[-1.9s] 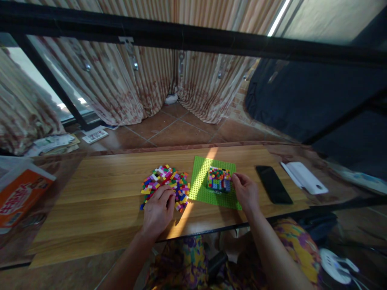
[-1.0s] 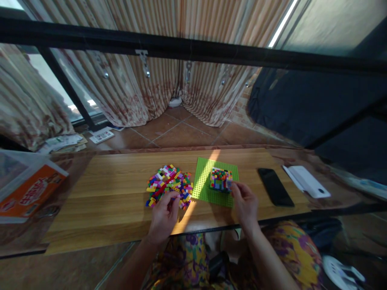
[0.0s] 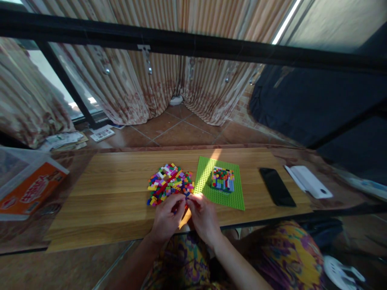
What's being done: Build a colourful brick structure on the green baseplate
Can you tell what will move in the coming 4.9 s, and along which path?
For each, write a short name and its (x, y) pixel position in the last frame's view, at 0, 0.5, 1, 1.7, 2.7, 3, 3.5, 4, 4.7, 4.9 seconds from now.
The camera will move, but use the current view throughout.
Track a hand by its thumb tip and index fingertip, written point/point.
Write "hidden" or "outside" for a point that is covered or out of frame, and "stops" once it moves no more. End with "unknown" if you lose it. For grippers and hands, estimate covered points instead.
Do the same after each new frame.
small dark blue brick: (187, 197) (210, 190) (217, 191) stops
right hand: (190, 201)/(185, 201) (211, 193)/(209, 193) (219, 192)/(216, 191) (216, 192)/(215, 192) (219, 194)/(216, 190) stops

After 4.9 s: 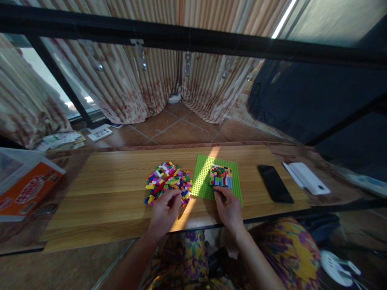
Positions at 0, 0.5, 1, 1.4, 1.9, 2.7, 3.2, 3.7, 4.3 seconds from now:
small dark blue brick: (215, 189) (214, 191) (216, 190) (218, 189) (229, 189) (228, 178) stops
right hand: (217, 192)/(213, 189) (217, 193)/(213, 190) (217, 192)/(214, 189) (220, 191)/(218, 188) (231, 191)/(229, 190) (230, 178)/(229, 177) stops

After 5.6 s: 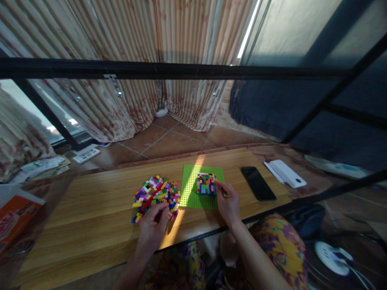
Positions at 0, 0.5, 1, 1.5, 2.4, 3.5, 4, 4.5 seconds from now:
small dark blue brick: (216, 184) (173, 207) (173, 210) (215, 189) (219, 187) (217, 183) (216, 183) (199, 195)
left hand: (168, 211)/(169, 207) (170, 214)/(172, 208) (173, 216)/(174, 210) (172, 214)/(173, 210) (171, 214)/(172, 209) (170, 213)/(172, 209) (174, 214)/(175, 205) (174, 215)/(178, 206)
right hand: (218, 186)/(214, 183) (177, 212)/(171, 207) (173, 212)/(171, 210) (217, 189)/(215, 189) (219, 186)/(218, 186) (217, 182)/(218, 181) (214, 181)/(217, 180) (201, 197)/(200, 196)

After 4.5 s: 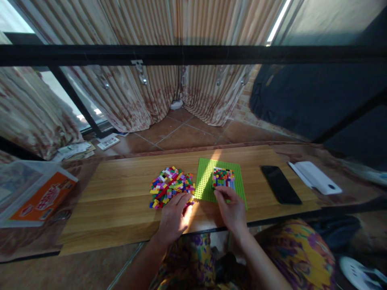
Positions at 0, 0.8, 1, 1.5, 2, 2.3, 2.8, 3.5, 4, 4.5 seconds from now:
small dark blue brick: (215, 189) (226, 189) (237, 186) (233, 179) (233, 180) (233, 179) hidden hidden hidden hidden
right hand: (218, 191)/(216, 190) (228, 190)/(225, 189) (238, 186)/(235, 185) (234, 179)/(233, 179) (234, 180)/(232, 180) (234, 180)/(230, 179) (235, 182)/(229, 180) (235, 183)/(233, 182) (233, 183)/(234, 182) (245, 181)/(243, 179)

